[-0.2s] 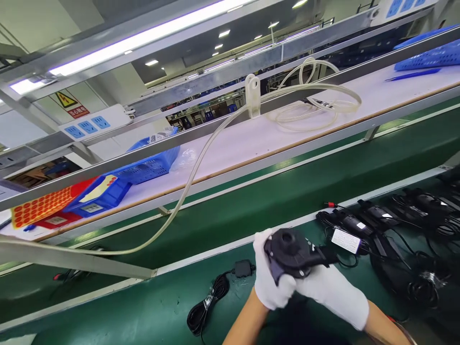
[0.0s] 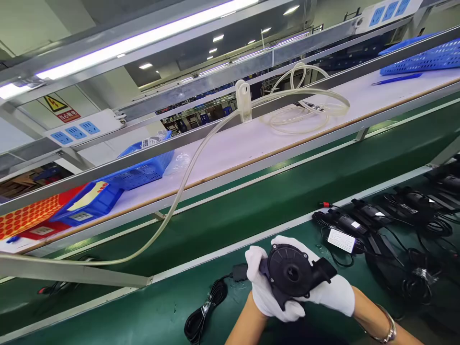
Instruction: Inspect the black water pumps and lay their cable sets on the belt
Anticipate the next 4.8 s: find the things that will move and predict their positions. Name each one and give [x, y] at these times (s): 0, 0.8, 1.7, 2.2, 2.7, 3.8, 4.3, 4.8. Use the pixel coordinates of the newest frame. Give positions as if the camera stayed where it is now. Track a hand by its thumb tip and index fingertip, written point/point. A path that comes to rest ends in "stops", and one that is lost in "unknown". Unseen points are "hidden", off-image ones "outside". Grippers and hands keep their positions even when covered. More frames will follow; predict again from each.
black water pump: [291, 273] [293, 277] [291, 273] [303, 271] [301, 273] hidden [290, 183] [290, 192]
left hand: [302, 311]/[259, 254] [301, 309]/[263, 262] [302, 305]/[261, 260] [323, 316]/[275, 265] [291, 310]/[249, 263] [233, 287]/[226, 280] [224, 328]/[218, 321] [235, 304]/[230, 282]
right hand: [283, 284]/[271, 241] [290, 283]/[274, 244] [291, 297]/[272, 244] [293, 280]/[275, 243] [310, 281]/[288, 250] unknown

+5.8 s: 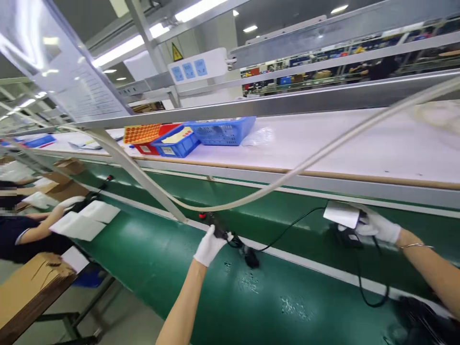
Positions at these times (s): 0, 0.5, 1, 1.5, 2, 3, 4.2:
black cable set with adapter and red connector: [234, 241] [248, 222] [273, 235] [266, 226] [285, 230] [286, 241] [271, 228]
left hand: [216, 221]/[221, 222] [238, 209]/[245, 209] [259, 214]/[255, 217] [259, 220]/[257, 209] [252, 236]/[258, 232] [257, 236]/[259, 245] [252, 234]/[258, 228]

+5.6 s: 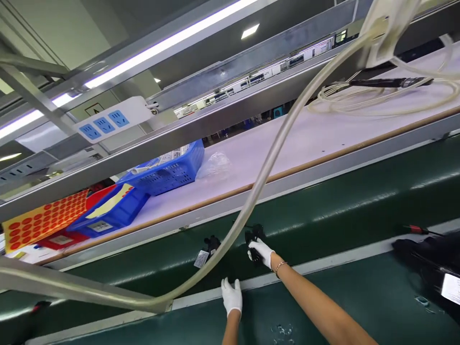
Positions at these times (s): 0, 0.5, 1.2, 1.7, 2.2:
black water pump: [212, 248] [207, 255] [245, 243] stops
black cable set with adapter and red connector: [255, 242] [240, 243] stops
black cable set with adapter and red connector: hidden [447, 284] outside outside [419, 286]
left hand: [234, 282]/[228, 278] [216, 271]/[211, 267] outside [390, 299]/[387, 299] [319, 326]/[321, 321]
right hand: [243, 242]/[244, 241] [285, 279]/[284, 276] outside [451, 246]/[446, 241] outside

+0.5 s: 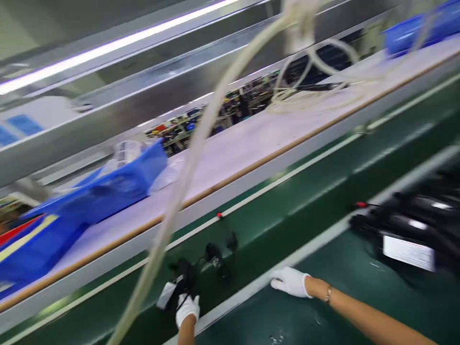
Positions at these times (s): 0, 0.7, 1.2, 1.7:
black water pump: [184, 280] [218, 255] stops
black water pump: [406, 228] [405, 211] [397, 209] [423, 196]
black cable set with adapter and red connector: [392, 247] [414, 231] [403, 252] [375, 255]
left hand: [199, 295]/[193, 292] [452, 280]/[436, 246] [358, 274]/[356, 274] [306, 324]/[308, 317]
right hand: [270, 283]/[269, 279] [404, 218]/[401, 212] [388, 215]/[384, 211] [410, 188]/[396, 189]

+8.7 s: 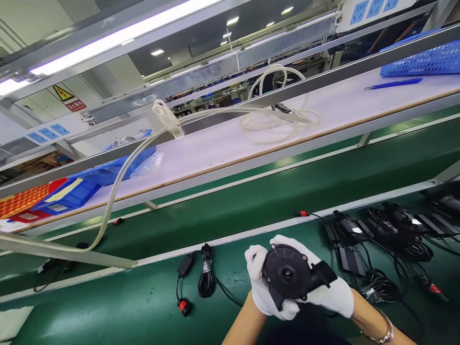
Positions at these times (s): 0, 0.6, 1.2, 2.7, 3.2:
black water pump: [289, 274] [297, 282] [299, 279] [319, 297] [297, 190]
left hand: [298, 304]/[264, 251] [305, 308]/[266, 264] [308, 307]/[267, 266] unknown
right hand: [282, 294]/[272, 240] [305, 303]/[279, 246] [309, 307]/[279, 248] [309, 290]/[293, 268] [290, 189]/[291, 191]

